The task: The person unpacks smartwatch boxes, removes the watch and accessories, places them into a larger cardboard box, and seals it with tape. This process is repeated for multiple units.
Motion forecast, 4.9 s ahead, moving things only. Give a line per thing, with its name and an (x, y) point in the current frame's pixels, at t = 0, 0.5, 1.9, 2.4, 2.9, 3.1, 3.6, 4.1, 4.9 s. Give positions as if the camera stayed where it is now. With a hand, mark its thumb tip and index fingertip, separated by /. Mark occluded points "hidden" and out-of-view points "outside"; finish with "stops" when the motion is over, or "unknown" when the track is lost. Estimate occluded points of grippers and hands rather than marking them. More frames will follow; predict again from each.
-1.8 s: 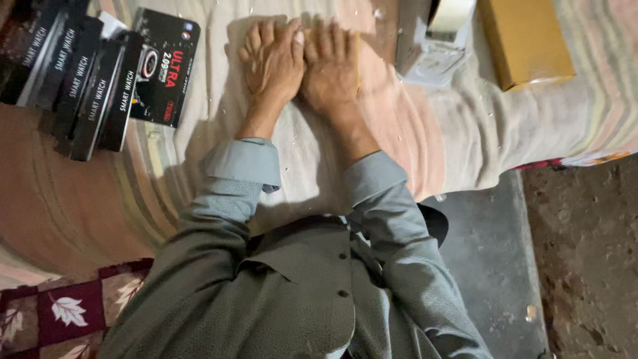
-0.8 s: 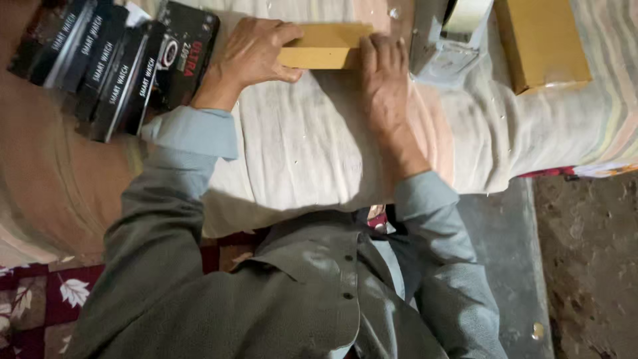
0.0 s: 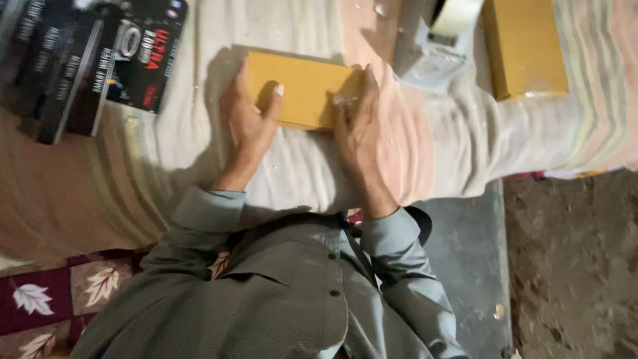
taped brown cardboard box: (304, 92) (492, 72) (512, 34) stops
brown cardboard box with open flap: hidden hidden hidden hidden hidden outside (266, 22) stops
black smartwatch box cover: (98, 70) (98, 70) (98, 70) (98, 70) (98, 70) (98, 70) (51, 79) (291, 97) (303, 94)
left hand: (279, 86)/(244, 55) (337, 89)/(338, 73) (238, 95)/(236, 90) outside unknown
right hand: (339, 104)/(371, 72) (526, 135)/(533, 117) (553, 65)/(577, 63) (292, 136)/(297, 135) (293, 130)/(296, 131) (294, 134)/(296, 133) (293, 134)/(295, 130) (317, 100)/(315, 88) (328, 101)/(334, 88)

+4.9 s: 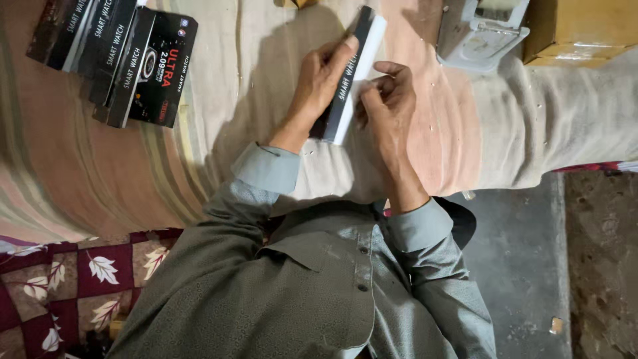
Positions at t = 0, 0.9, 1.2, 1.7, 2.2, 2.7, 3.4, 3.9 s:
black smartwatch box cover: (345, 76) (222, 76) stops
white smartwatch tray: (365, 72) (340, 70) (392, 73) (392, 45) (337, 57) (335, 41) (330, 37) (328, 39)
smartwatch body: hidden (340, 29) (357, 33) (385, 40) (411, 47) (399, 52) (377, 48) (388, 61)
left hand: (347, 37)/(352, 54) (335, 90)/(320, 66) (382, 128)/(388, 81) (387, 94)/(376, 37) (321, 34)/(338, 33) (320, 8)/(327, 4) outside/(325, 0) (313, 1)/outside
right hand: (372, 83)/(379, 69) (358, 116)/(357, 117) (348, 153)/(343, 167) (349, 184)/(345, 193) (418, 60)/(433, 56) (420, 38)/(421, 43) (376, 49)/(391, 40) (426, 38)/(391, 46)

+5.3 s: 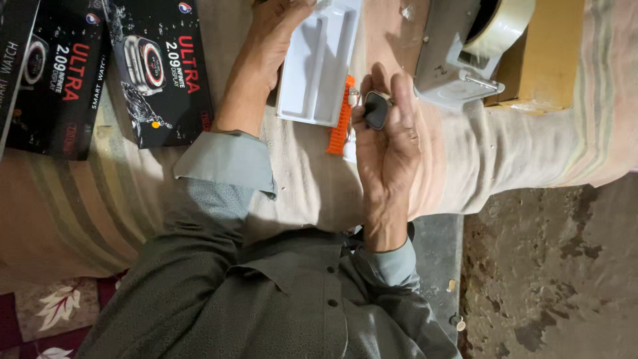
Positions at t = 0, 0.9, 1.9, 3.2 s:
smartwatch body: (376, 110) (407, 140) (374, 99) (395, 92)
left hand: (310, 6)/(310, 12) (310, 12)/(314, 13) (318, 14)/(322, 15) (323, 17)/(327, 29)
right hand: (394, 114)/(401, 75) (386, 128)/(514, 151) (361, 109)/(382, 78) (421, 70)/(394, 57)

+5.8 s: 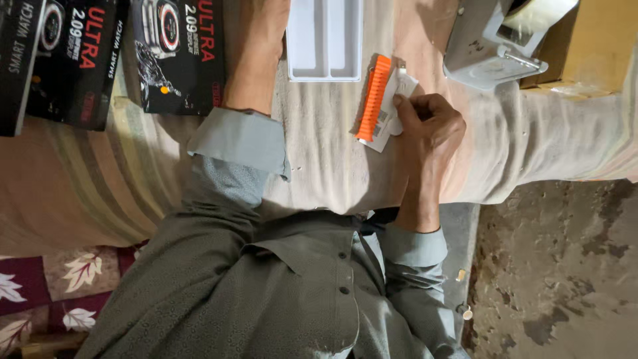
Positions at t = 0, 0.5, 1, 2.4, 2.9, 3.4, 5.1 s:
white smartwatch tray: hidden hidden (339, 10) hidden hidden (346, 23) hidden
white charging cable: (398, 108) (390, 114) (412, 93) hidden hidden (328, 30) hidden
orange watch strap half: (374, 98) (374, 98) (374, 98) (378, 99) (409, 85) (406, 53) hidden
orange watch strap half: hidden hidden hidden (378, 98) (411, 80) (406, 52) (394, 64)
right hand: (402, 99)/(409, 104) (405, 113)/(391, 99) (412, 104)/(421, 98) (385, 108)/(370, 97) (411, 84)/(418, 71) (408, 70)/(424, 68) (408, 70)/(405, 61)

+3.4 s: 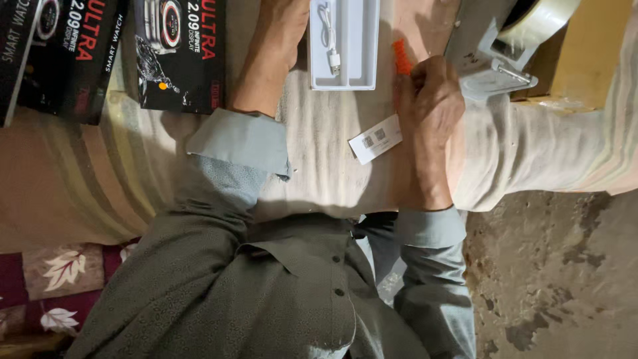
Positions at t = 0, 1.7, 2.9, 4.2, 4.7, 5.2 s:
white smartwatch tray: (345, 32) hidden (357, 54) (354, 52) (360, 49) (375, 44)
white charging cable: (328, 38) hidden (342, 69) (339, 53) (347, 55) (357, 95)
orange watch strap half: (402, 60) hidden (369, 81) (365, 63) (367, 68) (375, 66)
orange watch strap half: (402, 60) (391, 70) (381, 70) (368, 58) (372, 61) (379, 58)
white paper leaflet: (381, 138) (381, 138) (381, 138) (381, 138) (406, 152) (383, 77)
right hand: (403, 76)/(419, 75) (403, 76)/(401, 67) (392, 56)/(382, 54) (432, 135)/(432, 119) (414, 144)/(419, 136) (402, 77)/(403, 76)

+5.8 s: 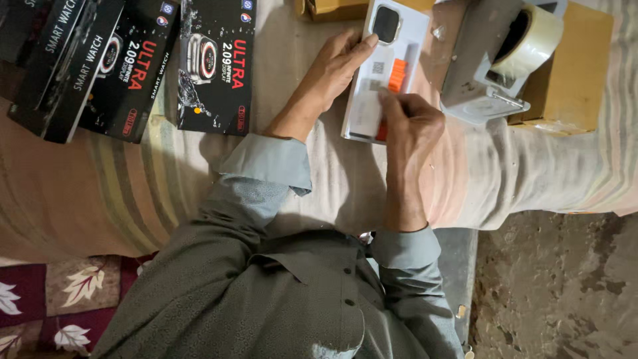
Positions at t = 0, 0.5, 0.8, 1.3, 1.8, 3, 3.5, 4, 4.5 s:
brown cardboard box with open flap: (349, 8) (349, 8) (349, 8) (349, 8) (349, 8) (349, 8) (349, 8) outside (456, 97)
black smartwatch box cover: (216, 66) (216, 66) (216, 66) (264, 68) (501, 127) (607, 197) (486, 177) (479, 188) (479, 188)
white smartwatch tray: (385, 72) (396, 118) (404, 107) (425, 102) (447, 132) (514, 149) hidden hidden hidden
smartwatch body: (386, 24) (424, 77) (444, 87) (475, 91) (505, 114) hidden hidden hidden hidden
orange watch strap half: (394, 85) (387, 148) (385, 127) (398, 121) (417, 155) hidden hidden hidden hidden
orange watch strap half: (398, 76) (393, 142) (393, 125) (408, 119) (428, 153) hidden hidden hidden hidden
white paper leaflet: (373, 90) (375, 121) (383, 96) (399, 83) (413, 110) hidden hidden hidden hidden
left hand: (375, 40)/(381, 46) (404, 75)/(407, 67) (326, 37)/(303, 3) (267, 108)/(236, 51) (437, 117)/(457, 75) (441, 169)/(523, 121) (373, 155)/(438, 131) (385, 5)/outside (396, 10)/(431, 51)
right hand: (387, 95)/(387, 103) (419, 133)/(406, 139) (413, 128)/(405, 122) (421, 130)/(412, 120) (449, 163)/(439, 152) (499, 154)/(477, 135) (454, 142)/(435, 134) (417, 150)/(400, 167) (456, 168)/(529, 144)

